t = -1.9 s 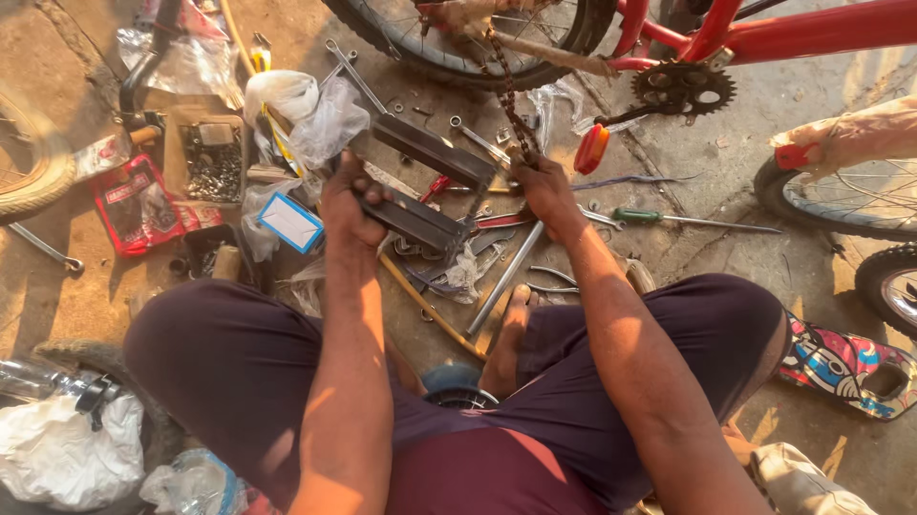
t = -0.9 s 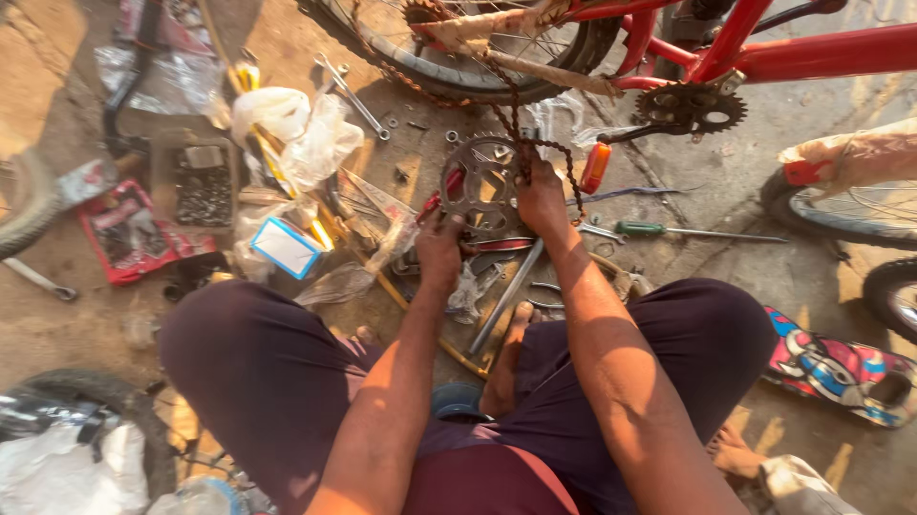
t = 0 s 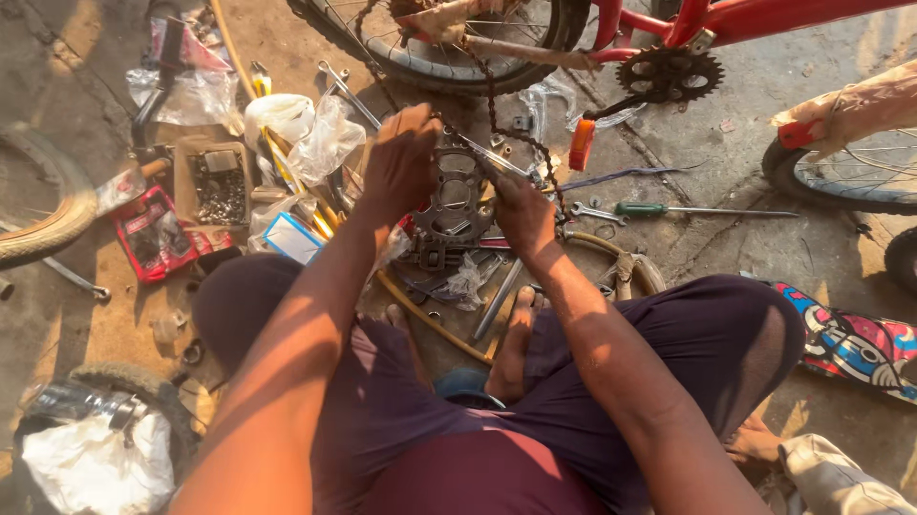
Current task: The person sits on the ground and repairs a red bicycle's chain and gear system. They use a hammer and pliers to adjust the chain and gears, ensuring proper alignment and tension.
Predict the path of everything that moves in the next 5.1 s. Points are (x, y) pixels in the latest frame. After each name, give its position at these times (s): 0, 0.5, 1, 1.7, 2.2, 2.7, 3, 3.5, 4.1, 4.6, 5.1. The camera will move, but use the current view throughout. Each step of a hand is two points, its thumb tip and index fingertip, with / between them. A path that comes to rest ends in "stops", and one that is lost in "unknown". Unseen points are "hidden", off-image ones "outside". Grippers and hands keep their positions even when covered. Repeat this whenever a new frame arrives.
rusty bicycle chain: (487, 129) (472, 151) (468, 143) (457, 147) (471, 161) (480, 169) (472, 158) (453, 159) (417, 159) (411, 166) (408, 145)
left hand: (427, 155)/(430, 137) (427, 147)/(419, 138) (437, 143)/(416, 138) (420, 154)/(400, 146) (440, 150)/(414, 144) (446, 145)/(416, 148) (445, 150)/(420, 145) (407, 133)/(390, 121) (302, 115)/(296, 116) (216, 145)/(217, 163) (325, 218)/(323, 221)
right hand: (499, 197)/(498, 186) (479, 198)/(475, 175) (551, 175)/(555, 161) (468, 194)/(463, 183) (485, 204)/(482, 182) (527, 198)/(527, 179) (523, 197)/(519, 183) (516, 193)/(515, 187) (422, 217)/(418, 213) (392, 213)/(391, 205) (388, 210)/(387, 195)

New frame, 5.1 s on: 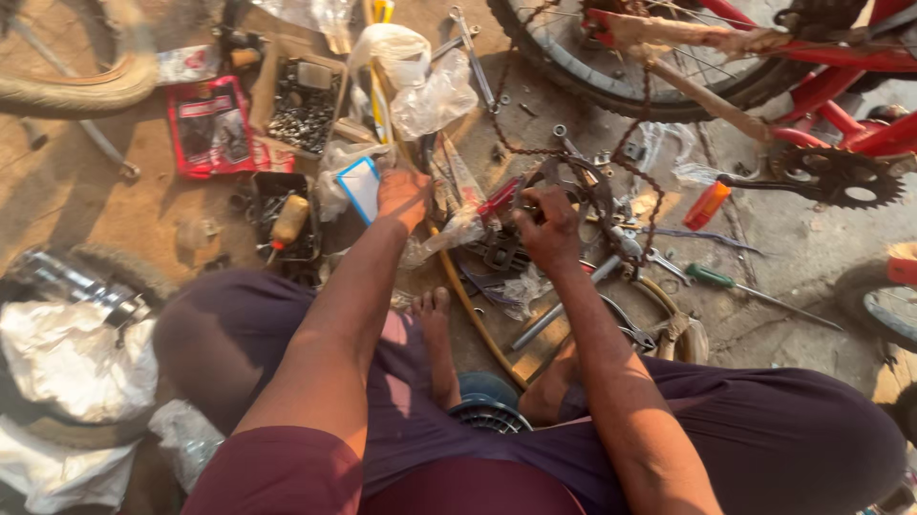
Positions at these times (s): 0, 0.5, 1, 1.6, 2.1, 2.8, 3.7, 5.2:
rusty bicycle chain: (573, 154) (572, 151) (604, 163) (606, 182) (606, 183) (610, 175) (622, 166) (619, 161)
steel-handled claw hammer: (573, 293) (573, 293) (573, 293) (573, 293) (573, 293) (573, 293) (611, 301) (696, 244)
small metal punch: hidden hidden (558, 192) (576, 149) hidden hidden hidden hidden
left hand: (423, 178)/(417, 179) (434, 181)/(418, 176) (564, 223)/(553, 218) (576, 183)/(582, 172) (591, 181)/(590, 174) (589, 173)/(573, 147) (600, 175)/(572, 147) (589, 167)/(570, 144)
right hand: (518, 212)/(525, 196) (520, 211)/(523, 197) (573, 221)/(574, 206) (612, 204)/(606, 200) (618, 201)/(622, 180) (611, 203)/(614, 192) (610, 279)/(607, 291) (634, 284)/(668, 258)

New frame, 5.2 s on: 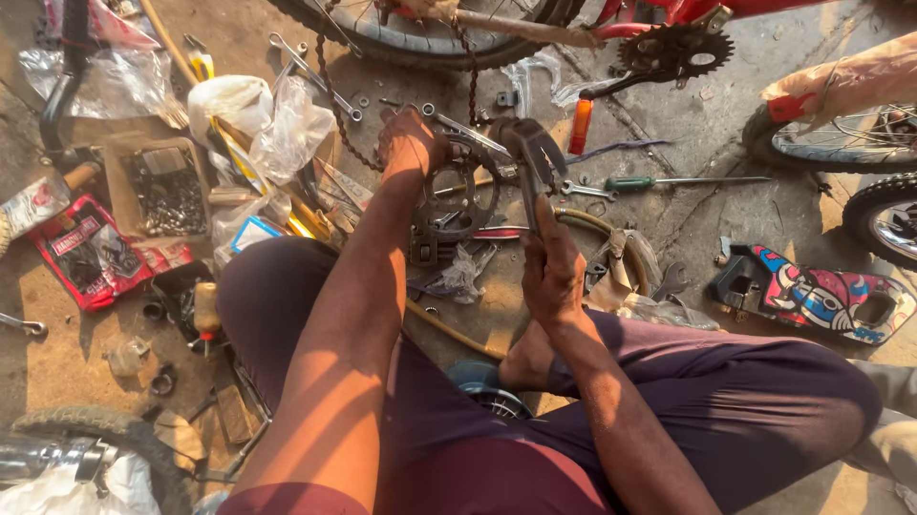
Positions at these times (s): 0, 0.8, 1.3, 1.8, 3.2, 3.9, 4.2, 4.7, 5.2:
rusty bicycle chain: (466, 132) (477, 148) (476, 159) (477, 157) (477, 157) (468, 151) (469, 153) (479, 184) (485, 207)
steel-handled claw hammer: (533, 193) (528, 258) (576, 277) stops
small open-ended spanner: (587, 190) (587, 190) (569, 197) hidden (574, 234) stops
small metal punch: hidden hidden hidden (439, 102) (488, 180) (476, 171) (471, 167) (462, 160) (462, 176)
left hand: (449, 146)/(424, 132) (452, 148)/(426, 134) (456, 150)/(419, 128) (447, 114)/(443, 105) (504, 193)/(498, 180) (441, 134)/(446, 133) (448, 162)/(450, 162) (471, 163)/(469, 161) (472, 184)/(463, 176)
right hand: (526, 239)/(539, 204) (548, 284)/(538, 271) (581, 210)/(582, 199) (527, 249)/(532, 229) (507, 236)/(506, 241) (479, 167)/(482, 155) (473, 190)/(483, 176) (480, 222)/(485, 216) (480, 220)/(482, 215)

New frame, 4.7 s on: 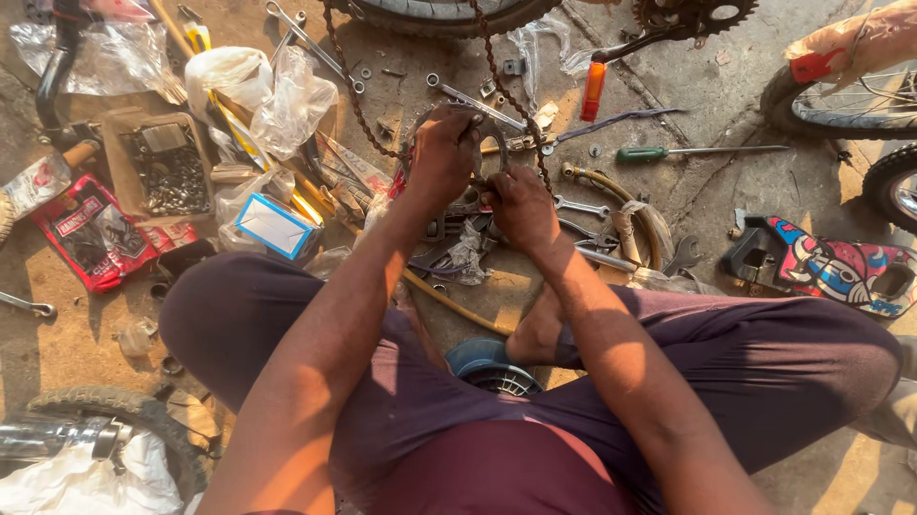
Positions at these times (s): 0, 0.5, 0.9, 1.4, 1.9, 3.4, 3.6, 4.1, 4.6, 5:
rusty bicycle chain: (487, 150) (491, 175) (496, 181) (497, 182) (498, 180) (503, 176) (495, 171) (504, 185) (491, 172) (493, 147)
steel-handled claw hammer: (587, 255) (587, 255) (587, 255) (587, 255) (587, 255) (606, 218) (571, 230) (601, 193) (612, 200) (582, 248)
small metal punch: (470, 126) (470, 143) (477, 164) (480, 163) (483, 161) (483, 167) (483, 161) (489, 157) (419, 82) hidden
left hand: (479, 129)/(477, 127) (480, 151)/(470, 143) (488, 172)/(484, 165) (494, 172)/(489, 165) (494, 172)/(490, 165) (495, 178)/(488, 169) (495, 177)/(491, 169) (493, 174)/(483, 170) (443, 98)/(439, 91) (490, 177)/(487, 153)
right hand: (489, 193)/(494, 187) (489, 191)/(491, 185) (490, 189)/(493, 185) (493, 183)/(498, 187) (493, 185)/(498, 186) (586, 243)/(607, 172) (559, 250)/(572, 182) (581, 218)/(604, 160) (614, 180)/(627, 171) (512, 196)/(521, 184)

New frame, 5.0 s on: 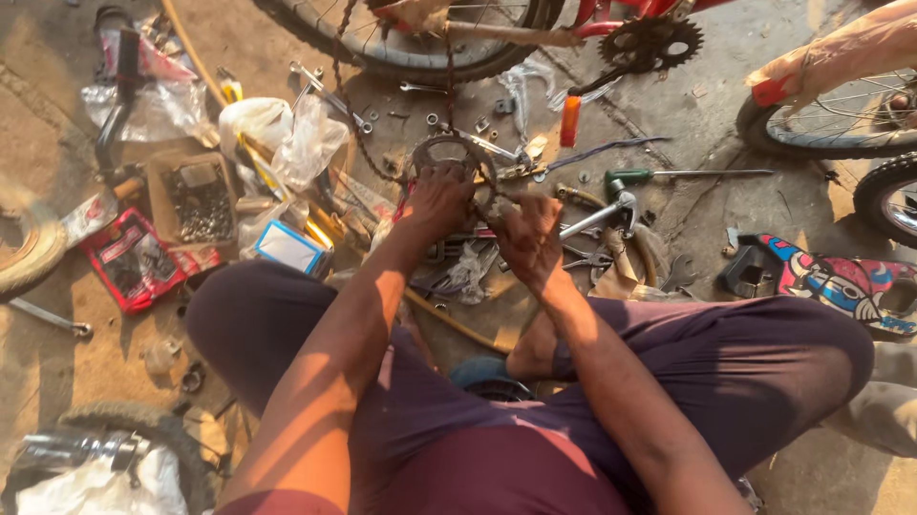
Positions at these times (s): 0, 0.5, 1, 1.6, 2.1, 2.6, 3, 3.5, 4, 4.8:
rusty bicycle chain: (476, 186) (513, 161) (538, 127) (496, 168) (482, 134) (466, 145) (471, 147) (490, 133) (457, 169) (491, 38)
left hand: (475, 213)/(471, 192) (503, 171)/(483, 165) (530, 139)/(507, 145) (492, 185)/(479, 198) (465, 158)/(461, 160) (461, 171)/(451, 182) (461, 170)/(461, 167) (481, 143)/(485, 129) (442, 214)/(453, 204) (348, 59)/(345, 39)
right hand: (493, 228)/(500, 217) (538, 185)/(539, 170) (566, 130)/(551, 134) (518, 184)/(503, 178) (497, 149)/(493, 148) (493, 173)/(487, 171) (487, 161)/(483, 160) (507, 126)/(492, 136) (488, 211)/(477, 204) (610, 102)/(614, 103)

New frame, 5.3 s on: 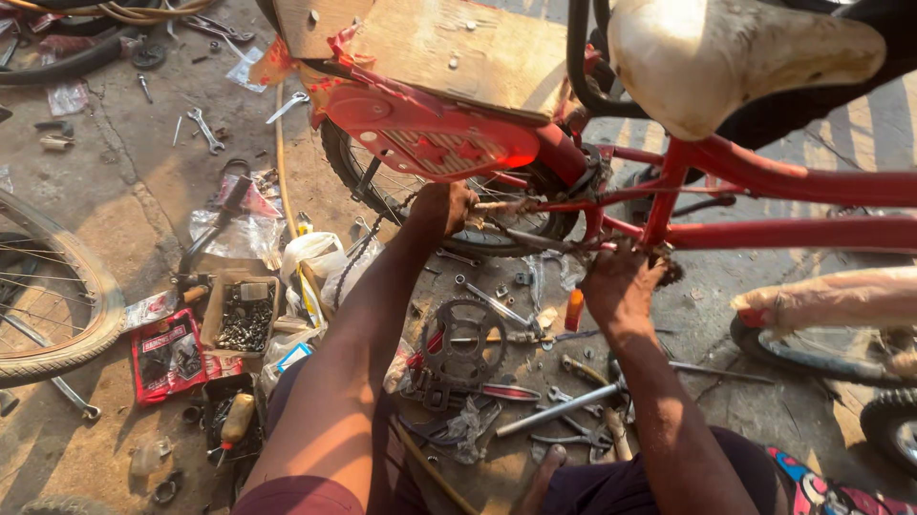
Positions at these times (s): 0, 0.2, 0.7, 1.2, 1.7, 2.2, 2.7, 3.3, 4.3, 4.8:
rusty bicycle chain: (530, 240) (515, 269) (513, 247) (498, 248) (471, 222) (410, 185) (358, 187) (397, 193) (343, 193) (110, 233)
left hand: (466, 209)/(470, 205) (468, 198)/(469, 195) (458, 190)/(459, 174) (411, 192)/(414, 181) (455, 225)/(454, 204) (510, 201)/(508, 200) (465, 191)/(472, 178) (395, 224)/(399, 216) (330, 203)/(329, 207) (56, 217)/(69, 225)
right hand: (596, 264)/(601, 268) (567, 291)/(574, 288) (534, 277)/(552, 250) (525, 280)/(539, 257) (529, 258)/(526, 261) (549, 218)/(544, 215) (527, 240)/(528, 249) (509, 217)/(513, 218) (522, 216)/(521, 216) (526, 230)/(522, 227)

